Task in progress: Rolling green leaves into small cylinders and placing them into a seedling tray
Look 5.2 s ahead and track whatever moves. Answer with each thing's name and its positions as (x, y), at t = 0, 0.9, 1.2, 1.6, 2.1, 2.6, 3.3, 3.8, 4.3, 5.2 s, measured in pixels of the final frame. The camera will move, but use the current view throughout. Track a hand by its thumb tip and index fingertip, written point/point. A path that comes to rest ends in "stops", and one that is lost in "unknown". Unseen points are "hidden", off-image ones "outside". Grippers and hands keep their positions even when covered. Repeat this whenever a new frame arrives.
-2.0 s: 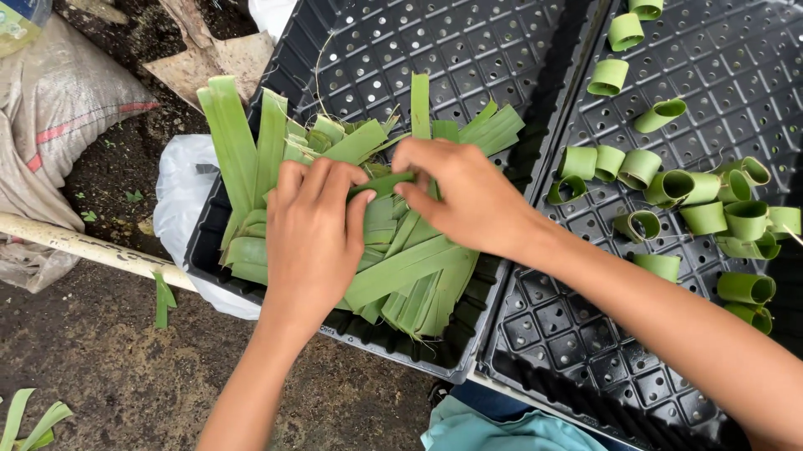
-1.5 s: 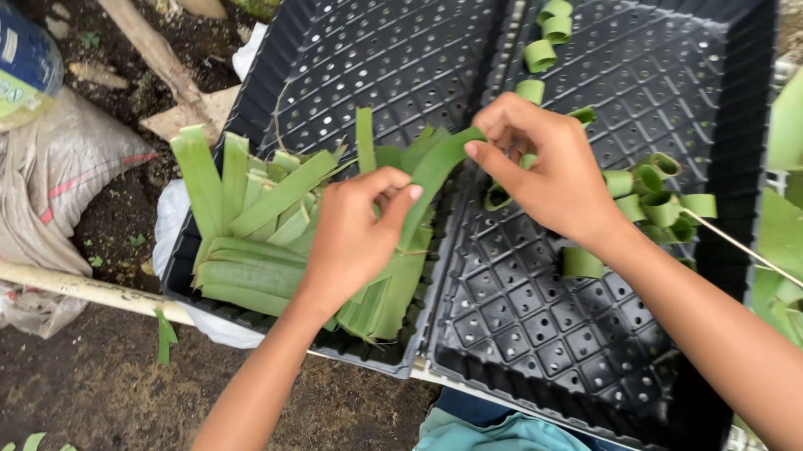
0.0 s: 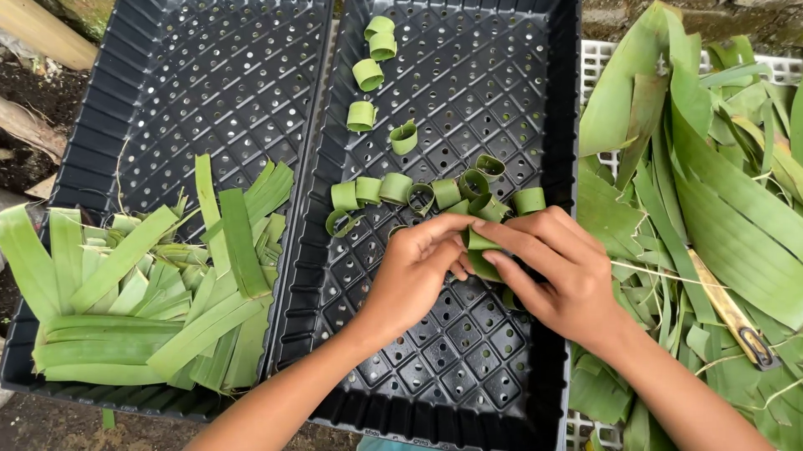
green leaf strip rolled into a cylinder: (483, 248) (490, 232) (496, 231) (485, 232) (490, 237) (487, 235) (457, 220) (467, 227) (466, 230) (498, 203)
long thin wooden stick: (650, 271) (650, 271) (650, 271) (650, 271) (650, 271) (650, 271) (644, 287) (620, 316) (632, 333) (647, 326)
left hand: (459, 239)/(486, 226) (456, 234)/(461, 229) (479, 246)/(493, 240) (472, 246)/(485, 242) (482, 252)/(492, 249) (477, 249)/(487, 239) (452, 225)/(464, 213) (459, 239)/(469, 228) (460, 246)/(465, 238) (482, 219)/(494, 205)
right hand: (488, 249)/(479, 229) (497, 245)/(503, 255) (506, 243)/(505, 249) (491, 247)/(493, 243) (496, 244)/(499, 244) (497, 243)/(499, 244) (507, 232)/(499, 241) (492, 252)/(492, 265) (490, 255)/(495, 275) (511, 212)/(528, 240)

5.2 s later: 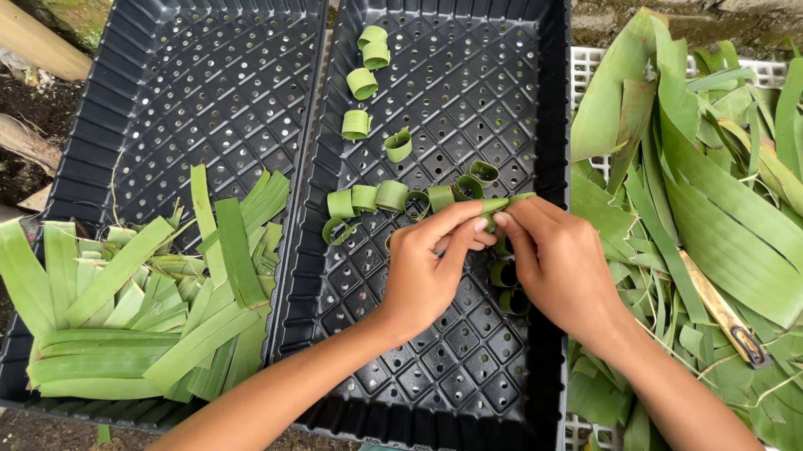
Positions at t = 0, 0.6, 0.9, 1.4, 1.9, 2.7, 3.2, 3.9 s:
green leaf strip rolled into a cylinder: (493, 209) (479, 206) (479, 212) (480, 216) (487, 211) (491, 222) (469, 212) (440, 224)
long thin wooden stick: (642, 328) (628, 267) (634, 269) (635, 274) (639, 273) (636, 261) (641, 240) (588, 184)
left hand: (478, 225)/(490, 212) (464, 205)/(476, 203) (467, 204)/(481, 205) (467, 206)/(484, 209) (479, 221)/(488, 203) (488, 223)/(499, 222) (466, 210)/(471, 210) (436, 218)/(442, 212)
right hand: (506, 218)/(523, 245) (502, 212)/(500, 230) (499, 215)/(498, 237) (498, 217)/(496, 240) (500, 218)/(508, 241) (522, 212)/(517, 256) (514, 229)/(536, 255) (482, 229)/(491, 236)

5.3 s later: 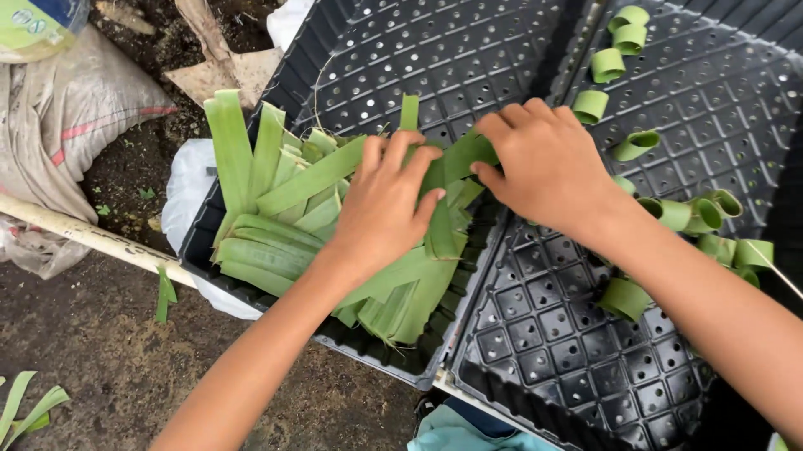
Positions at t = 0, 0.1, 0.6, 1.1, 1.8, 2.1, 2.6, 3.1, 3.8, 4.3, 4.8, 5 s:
green leaf strip rolled into a cylinder: (462, 158) (458, 156) (462, 161) (566, 129) (777, 294) (747, 253) (748, 271) (781, 290) outside outside outside outside
thin torn leaf sliver: hidden hidden hidden hidden hidden hidden hidden hidden (637, 226) (680, 314) (728, 411) (728, 411)
left hand: (441, 192)/(436, 158) (442, 191)/(441, 158) (439, 189)/(440, 156) (534, 142)/(535, 127) (749, 275)/(743, 279) (722, 265)/(713, 268) (727, 264)/(731, 266) (773, 290)/(780, 299) (703, 236)/(701, 242) outside outside (786, 311)/(790, 323)
right hand: (479, 168)/(484, 131) (477, 159)/(497, 129) (491, 147)/(481, 148) (602, 112)/(600, 114) outside (779, 263)/outside (728, 268)/(739, 270) (753, 284)/(762, 278) outside outside outside outside

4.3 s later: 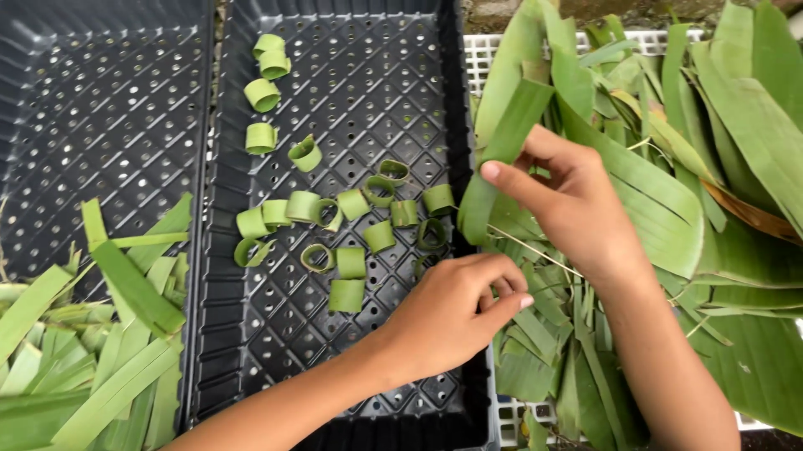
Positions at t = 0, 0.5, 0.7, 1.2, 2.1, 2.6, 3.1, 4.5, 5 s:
green leaf strip rolled into a cylinder: (499, 157) (444, 210) (422, 242) (396, 265) (360, 252) (356, 251) (380, 237) (345, 236) (337, 234)
thin torn leaf sliver: (409, 278) (478, 339) (478, 339) (478, 339) (478, 339) (478, 339) (478, 339) (478, 339) (476, 358)
left hand: (527, 298)/(520, 300) (437, 242)/(448, 237) (419, 255)/(434, 260) (396, 274)/(406, 257) (360, 249)/(375, 228) (356, 250)/(364, 220) (357, 272)/(348, 243) (340, 242)/(343, 236) (326, 236)/(328, 236)
right hand: (484, 170)/(472, 154) (434, 209)/(437, 220) (431, 197)/(419, 174) (410, 260)/(381, 228) (374, 281)/(354, 263) (363, 273)/(363, 261) (400, 242)/(406, 241) (412, 335)/(408, 292) (475, 371)/(481, 362)

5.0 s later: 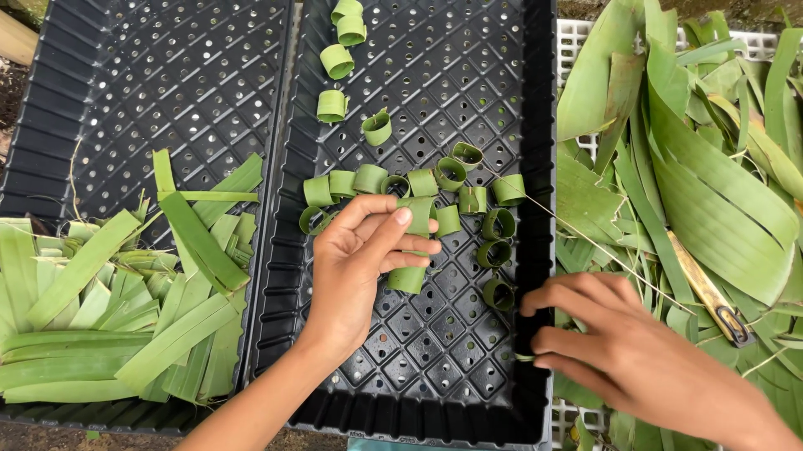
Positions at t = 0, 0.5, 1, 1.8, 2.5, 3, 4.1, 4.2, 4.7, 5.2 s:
green leaf strip rolled into a cylinder: (415, 215) (424, 222) (439, 237) (430, 247) (410, 232) (426, 225) (458, 185) (459, 187) (465, 189) (466, 190)
long thin wooden stick: (595, 244) (549, 205) (479, 222) (470, 243) (553, 289) (571, 288) (594, 284) (594, 283) (601, 269) (608, 255)
left hand: (405, 217)/(405, 217) (415, 229)/(418, 226) (434, 255)/(435, 245) (433, 263)/(436, 252) (404, 237)/(402, 230) (420, 234)/(417, 227) (449, 190)/(450, 184) (450, 192)/(452, 187) (456, 198)/(462, 192) (454, 195)/(461, 186)
right hand: (538, 373)/(542, 364) (515, 209)/(533, 179) (449, 247)/(445, 225) (443, 249)/(456, 252) (441, 252)/(438, 257) (458, 244)/(455, 259) (485, 207)/(479, 219) (484, 208)/(482, 221) (481, 215)/(483, 232) (482, 202)/(485, 220)

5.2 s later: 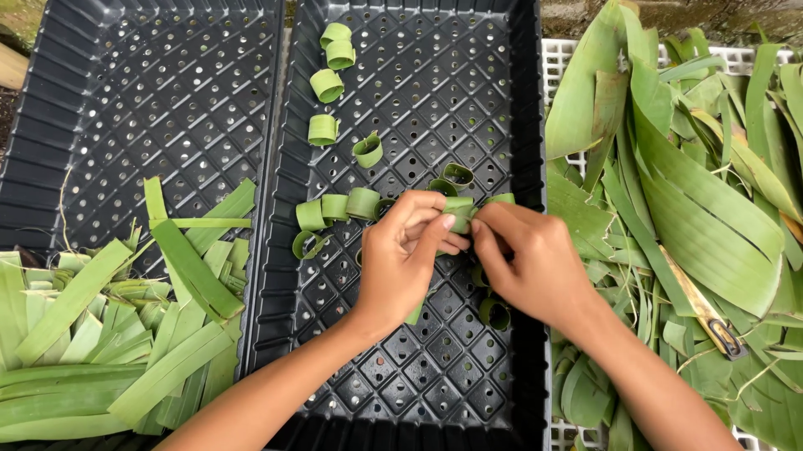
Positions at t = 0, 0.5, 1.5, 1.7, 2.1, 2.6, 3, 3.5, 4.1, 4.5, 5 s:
green leaf strip rolled into a cylinder: (458, 213) (461, 217) (463, 213) (463, 213) (466, 214) (460, 223) (460, 220) (459, 230) (463, 275) (458, 302) hidden
long thin wooden stick: (598, 277) (605, 261) hidden hidden (603, 267) (604, 219) (480, 238) (612, 256) (498, 228) (523, 257) (542, 302)
left hand: (446, 219)/(452, 210) (445, 210)/(458, 213) (447, 217)/(460, 204) (455, 221)/(464, 216) (459, 218)/(468, 216) (458, 230)/(463, 230) (458, 225)/(468, 227) (462, 234)/(469, 243) (458, 268)/(459, 237) (382, 295)/(389, 275) (208, 307)/(207, 286)
right hand: (474, 225)/(477, 242) (483, 220)/(477, 238) (481, 219)/(486, 241) (478, 220)/(480, 241) (488, 220)/(480, 250) (489, 233)/(508, 260) (483, 242)/(506, 270) (488, 239)/(495, 266) (508, 236)/(521, 243) (519, 257)/(535, 252) (371, 280)/(382, 259)

